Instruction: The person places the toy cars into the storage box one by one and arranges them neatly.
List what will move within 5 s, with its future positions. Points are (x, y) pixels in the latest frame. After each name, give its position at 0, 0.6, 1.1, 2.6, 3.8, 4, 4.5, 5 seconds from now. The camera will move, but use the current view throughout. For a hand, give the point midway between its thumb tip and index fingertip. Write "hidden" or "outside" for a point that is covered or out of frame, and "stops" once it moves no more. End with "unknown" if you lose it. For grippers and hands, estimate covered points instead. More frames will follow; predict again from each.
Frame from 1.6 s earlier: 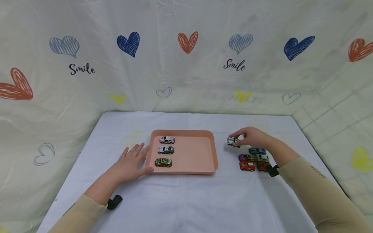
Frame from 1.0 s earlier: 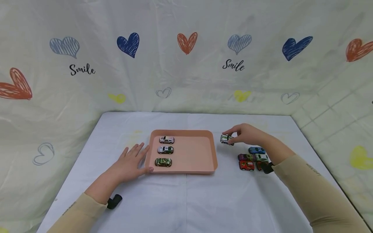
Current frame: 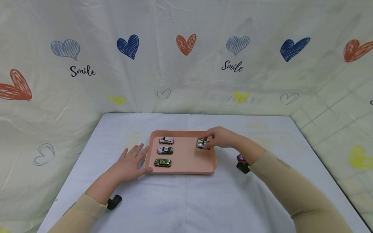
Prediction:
white toy car with green stripes: (202, 144) (188, 152) (185, 160) stops
right hand: (206, 145) (190, 153) (187, 162) (188, 161) (209, 147) (219, 147) (239, 151) (249, 156)

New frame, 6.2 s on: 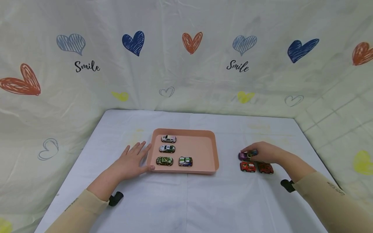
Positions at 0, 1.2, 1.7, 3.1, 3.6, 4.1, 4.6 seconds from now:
purple toy car: (245, 156) (231, 146) (212, 143) (188, 151) (187, 151) stops
right hand: (251, 157) (236, 147) (219, 145) (192, 151) (190, 151) stops

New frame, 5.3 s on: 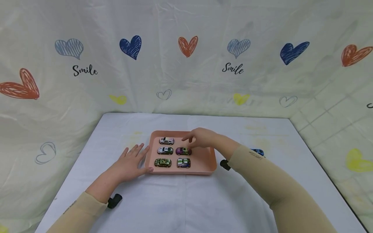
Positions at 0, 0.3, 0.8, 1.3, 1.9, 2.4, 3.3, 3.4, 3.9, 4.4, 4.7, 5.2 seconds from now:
orange-red toy car: (243, 166) (243, 166) (243, 166) (243, 166) (243, 166) (244, 166) (243, 164) (243, 163) (237, 157) (228, 149) (218, 145) (203, 141)
right hand: (190, 144) (195, 143) (210, 144) (230, 154) (245, 166) (248, 168) (247, 166) (247, 165) (241, 158) (231, 151) (223, 146) (207, 142)

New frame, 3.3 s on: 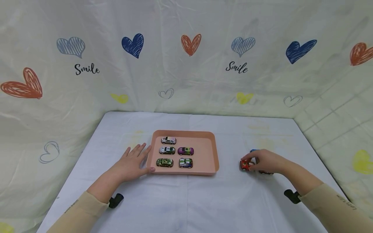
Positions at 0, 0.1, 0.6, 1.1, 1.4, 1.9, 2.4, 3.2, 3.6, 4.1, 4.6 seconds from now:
orange-red toy car: (247, 165) (246, 164) (240, 158) (231, 150) (221, 146) (206, 141) (194, 138) (185, 140) stops
right hand: (250, 167) (250, 166) (244, 159) (234, 151) (225, 147) (210, 142) (197, 139) (188, 141) stops

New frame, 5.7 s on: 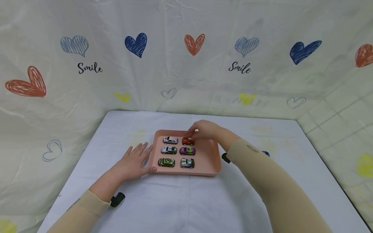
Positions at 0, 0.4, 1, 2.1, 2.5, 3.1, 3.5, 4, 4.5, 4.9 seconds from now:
blue toy car: (266, 153) (266, 153) (266, 153) (266, 153) (266, 153) (261, 153) (261, 152) (257, 149) (250, 145) (234, 140)
right hand: (194, 137) (200, 136) (224, 140) (261, 152) (265, 153) (267, 155) (266, 154) (262, 150) (254, 145) (238, 140)

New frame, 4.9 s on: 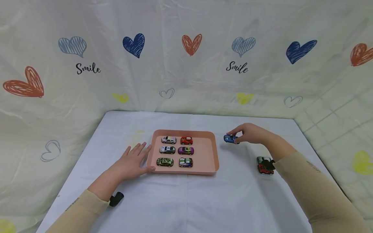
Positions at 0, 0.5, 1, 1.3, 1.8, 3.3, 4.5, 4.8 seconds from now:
blue toy car: (231, 138) (212, 137) (204, 139) stops
right hand: (236, 139) (218, 138) (210, 139) (208, 142) (207, 142) (209, 138) (236, 148) (246, 153)

